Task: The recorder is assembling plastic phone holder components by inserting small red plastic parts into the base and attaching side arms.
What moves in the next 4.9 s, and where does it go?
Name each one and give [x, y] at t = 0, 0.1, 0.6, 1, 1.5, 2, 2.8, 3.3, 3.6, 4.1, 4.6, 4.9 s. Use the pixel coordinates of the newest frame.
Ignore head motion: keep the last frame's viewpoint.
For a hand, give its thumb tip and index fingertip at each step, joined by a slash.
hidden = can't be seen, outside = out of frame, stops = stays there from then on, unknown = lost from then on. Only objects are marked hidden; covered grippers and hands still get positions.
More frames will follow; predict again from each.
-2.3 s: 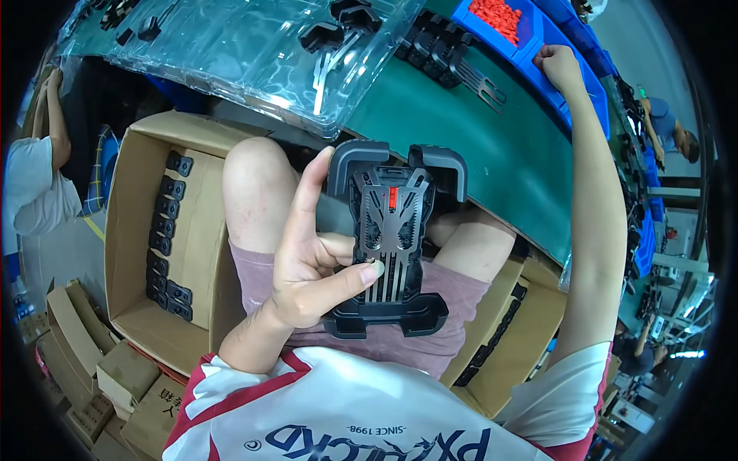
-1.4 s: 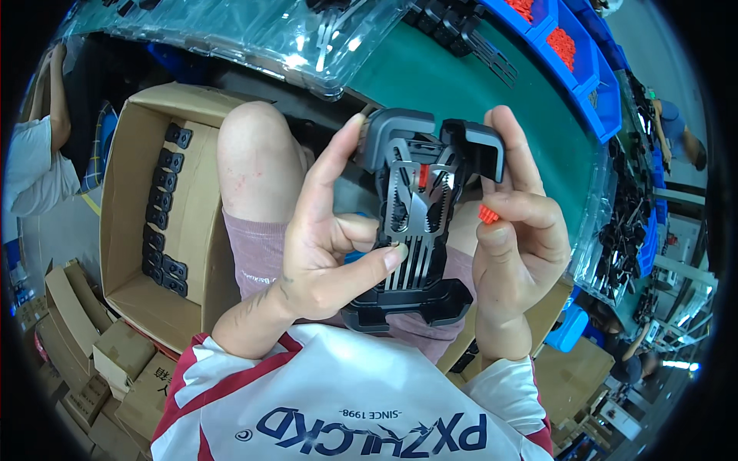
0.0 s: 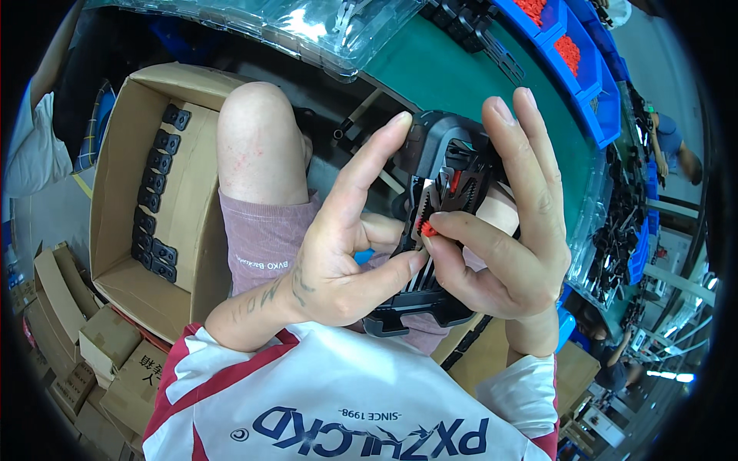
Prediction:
black phone holder assembly: [442, 219] [440, 218] [434, 210] [418, 221] [397, 223] [413, 231] [417, 195] [419, 204] [422, 214] [421, 224] [430, 240] [442, 246]
small red gear: [429, 229] [426, 227] [420, 217] [397, 225] [376, 230] [391, 240] [400, 196] [403, 205] [404, 216] [403, 224] [414, 249] [423, 253]
small red gear: hidden hidden hidden hidden hidden hidden [539, 184] [481, 228] [453, 234] [434, 231] [444, 246] [449, 245]
left hand: [401, 252]/[372, 118] [402, 252]/[375, 119] [400, 254]/[379, 131] [380, 255]/[349, 128] [367, 257]/[328, 123] [380, 264]/[341, 130] [386, 230]/[358, 112] [393, 235]/[359, 113] [392, 247]/[355, 121] [389, 254]/[358, 127] [388, 264]/[376, 144] [392, 267]/[418, 178]
right hand: [432, 229]/[439, 214] [431, 229]/[443, 214] [418, 224]/[448, 210] [579, 30]/[584, 25] [560, 42]/[560, 41] [558, 45]/[559, 44] [554, 182]/[538, 169] [475, 232]/[478, 210] [442, 246]/[454, 222] [421, 254]/[435, 214] [435, 251]/[459, 245] [441, 267]/[446, 226]

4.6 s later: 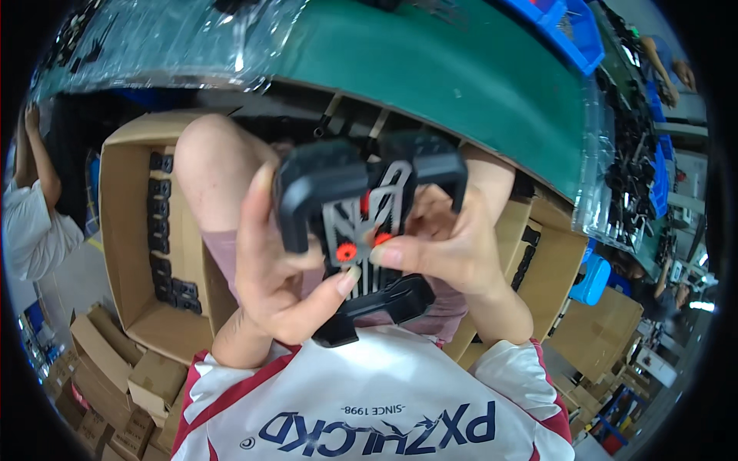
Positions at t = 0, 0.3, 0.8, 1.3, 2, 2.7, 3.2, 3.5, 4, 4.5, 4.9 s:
black phone holder assembly: [363, 236] [380, 240] [323, 225] [322, 224] [318, 210] [356, 177] [360, 181] [356, 182] [351, 181] [358, 193] [369, 203]
small red gear: [346, 251] [357, 253] [307, 232] [307, 227] [302, 215] [340, 181] [345, 184] [341, 186] [335, 185] [340, 198] [349, 208]
small red gear: [383, 240] [390, 237] [343, 225] [341, 221] [338, 206] [373, 173] [374, 175] [370, 176] [365, 175] [379, 191] [392, 204]
metal coil spring: hidden hidden hidden hidden outside [437, 188] [367, 226] [361, 229] [356, 223] [359, 241] [369, 255]
metal coil spring: hidden hidden hidden hidden hidden [469, 173] [379, 212] [374, 213] hidden hidden hidden
left hand: [335, 268]/[256, 159] [341, 270]/[279, 187] [310, 256]/[223, 150] [309, 255]/[228, 154] [308, 249]/[228, 147] [338, 222]/[271, 116] [346, 222]/[276, 116] [343, 218]/[262, 111] [338, 214]/[254, 117] [332, 236]/[260, 121] [340, 243]/[260, 123]
right hand: [378, 246]/[405, 233] [391, 261]/[388, 213] [559, 23]/[559, 27] [569, 15]/[568, 18] [566, 8]/[561, 5] [423, 200]/[426, 173] [369, 234]/[383, 198] [367, 239]/[372, 210] [363, 245]/[356, 220] [398, 216]/[414, 169] [390, 236]/[414, 179]

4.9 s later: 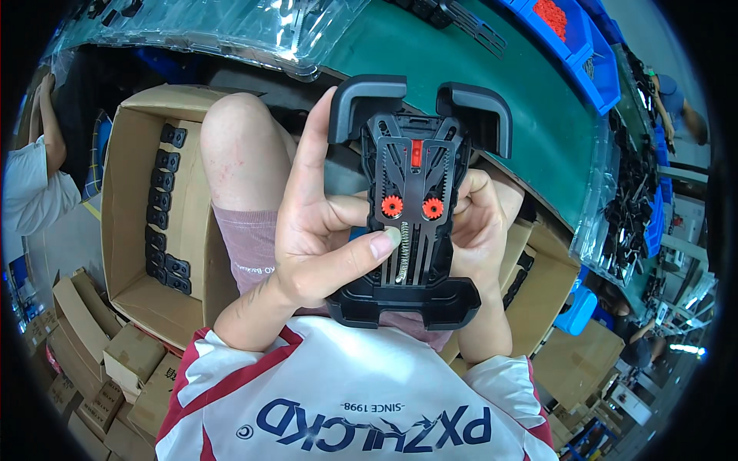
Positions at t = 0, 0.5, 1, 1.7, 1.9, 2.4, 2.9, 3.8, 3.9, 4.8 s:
black phone holder assembly: [412, 204] [401, 191] [406, 194] [445, 202] [469, 210] [480, 205] [478, 186] [404, 180] [394, 186] [428, 242]
small red gear: [392, 206] [384, 191] [391, 197] [435, 202] [462, 209] [477, 203] [472, 185] [398, 194] [394, 200] hidden
small red gear: [432, 209] [420, 190] [423, 191] [454, 202] [475, 211] [484, 206] [484, 185] [417, 172] [411, 174] hidden
metal coil spring: [404, 252] [400, 233] [407, 231] [442, 237] [463, 243] [476, 236] [476, 219] [425, 201] [419, 202] hidden
metal coil spring: hidden [443, 224] [419, 227] [451, 238] [470, 244] [480, 238] [481, 219] [432, 192] [424, 195] hidden
black plastic cover plate: hidden hidden hidden hidden hidden hidden [502, 253] [536, 245] [516, 241] [420, 218]
left hand: [384, 237]/[317, 108] [377, 227]/[323, 112] [373, 231]/[352, 157] [433, 227]/[398, 119] [465, 224]/[444, 129] [481, 216]/[469, 129] [473, 209]/[466, 141] [401, 211]/[396, 188] [396, 217]/[392, 198] [412, 256]/[407, 194]
right hand: [421, 238]/[451, 190] [439, 241]/[462, 207] [430, 248]/[425, 222] [506, 261]/[519, 247] [534, 256]/[535, 254] [501, 254]/[514, 255] [502, 254]/[510, 254] [499, 282]/[546, 201] [452, 259]/[545, 192] [400, 234]/[449, 174]

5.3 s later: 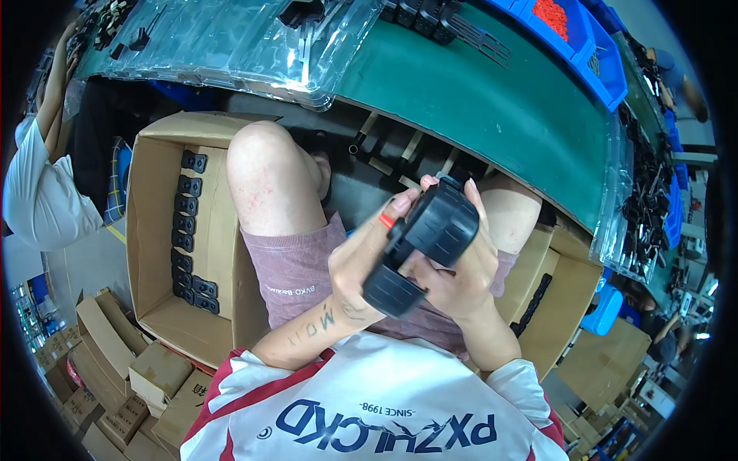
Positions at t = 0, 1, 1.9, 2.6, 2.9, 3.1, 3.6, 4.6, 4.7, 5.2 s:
black phone holder assembly: [424, 242] [442, 242] [375, 235] [328, 216] [592, 93] [662, 74] hidden hidden hidden hidden
left hand: [416, 251]/[394, 199] [437, 247]/[439, 219] [414, 250]/[394, 163] [363, 215]/[303, 129] [417, 266]/[419, 166] [384, 279]/[395, 201] [231, 223]/[229, 202] [219, 226]/[200, 230] [229, 227]/[210, 229] [188, 269]/[175, 276]
right hand: [417, 241]/[422, 205] [437, 241]/[458, 220] [396, 221]/[397, 153] [355, 333]/[406, 195] [624, 171]/[595, 117] [668, 97]/[653, 86] outside [568, 99]/[569, 98] [573, 108]/[575, 105] [574, 106]/[573, 100]

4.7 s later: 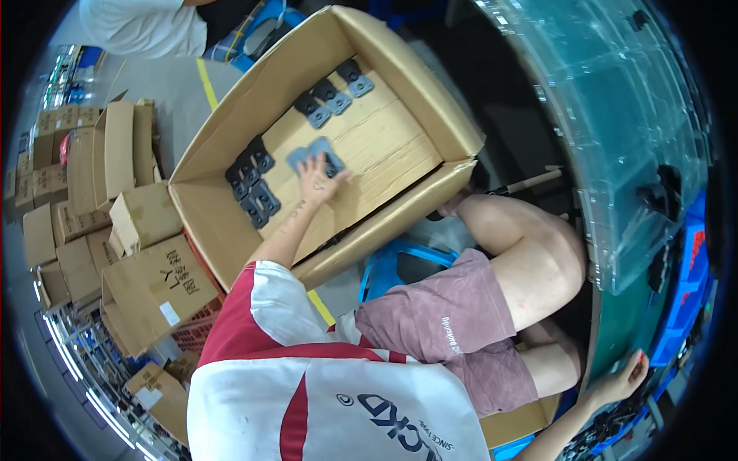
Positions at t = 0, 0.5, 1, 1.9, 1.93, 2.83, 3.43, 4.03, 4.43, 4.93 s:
red plastic button: [641, 360] hidden hidden hidden hidden [577, 365] [569, 376] [563, 385] [564, 377] [567, 392]
black base plate with hole: hidden hidden [253, 212] [262, 205] [269, 203] [513, 371] [563, 413] [562, 421] [561, 409] [566, 424]
black base plate with hole: [326, 157] [339, 177] [339, 177] [339, 177] [339, 177] hidden hidden hidden hidden hidden
black base plate with hole: [302, 164] [314, 192] [314, 192] [314, 192] [314, 192] hidden hidden hidden hidden hidden
black base plate with hole: [261, 156] [260, 157] [324, 187] [343, 184] [343, 184] [343, 184] hidden hidden hidden hidden
black base plate with hole: [248, 168] [247, 167] [310, 194] [329, 203] [329, 203] [329, 203] hidden hidden hidden hidden
black base plate with hole: [266, 198] [266, 198] [277, 220] [300, 216] [300, 216] [300, 216] hidden hidden hidden hidden
black side arm with toothed metal strip: hidden hidden hidden hidden hidden hidden hidden [652, 361] [640, 411] [575, 396]
left hand: [336, 166]/[313, 150] [257, 164]/[236, 157] [326, 206]/[316, 175] [264, 212]/[258, 207] [266, 211]/[261, 206] [473, 306]/[524, 290] [531, 396]/[571, 371] [542, 405]/[567, 375] [540, 400]/[566, 365] [557, 399]/[566, 374]
right hand: [640, 354]/[642, 350] [641, 350]/[644, 343] [644, 348]/[645, 341] [643, 349]/[645, 341] [643, 349]/[645, 341] [567, 370]/[585, 362] [554, 392]/[570, 382] [648, 365]/[656, 362] [640, 409]/[644, 405] [592, 403]/[598, 383]

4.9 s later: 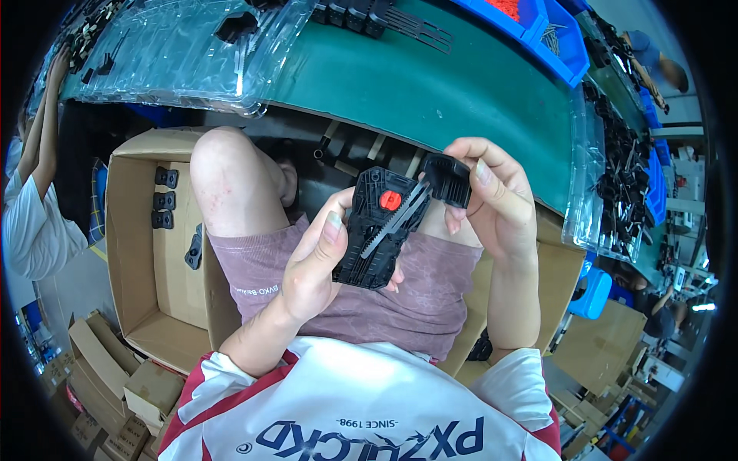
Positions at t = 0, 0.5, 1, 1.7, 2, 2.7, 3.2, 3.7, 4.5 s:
red plastic button: [390, 201] [373, 192] [301, 187] [283, 192] [326, 200] [364, 198] [353, 196] [323, 188] [302, 131]
black base plate with hole: [378, 228] [347, 218] [272, 213] [249, 218] [293, 228] [332, 225] [320, 224] [298, 219] [282, 181]
black side arm with toothed metal strip: [429, 194] [406, 187] [325, 172] [315, 187] [359, 201] [402, 198] [393, 195] [353, 171] [324, 102]
black side arm with toothed metal strip: [236, 30] [236, 30] [236, 30] [273, 96] [300, 168] [352, 168] [337, 169] [307, 170] [278, 117]
left hand: [335, 218]/[379, 189] [311, 210]/[360, 179] [300, 212]/[303, 200] [272, 221]/[282, 206] [306, 234]/[315, 218] [342, 234]/[354, 218] [342, 228]/[345, 219] [312, 209]/[315, 222] [293, 152]/[308, 169]
right hand: [472, 173]/[450, 150] [431, 187]/[428, 140] [328, 156]/[322, 126] [261, 71]/[265, 54] [298, 156]/[288, 142] [364, 143]/[350, 138] [340, 153]/[324, 135] [324, 79]/[324, 59] [364, 276]/[368, 269]

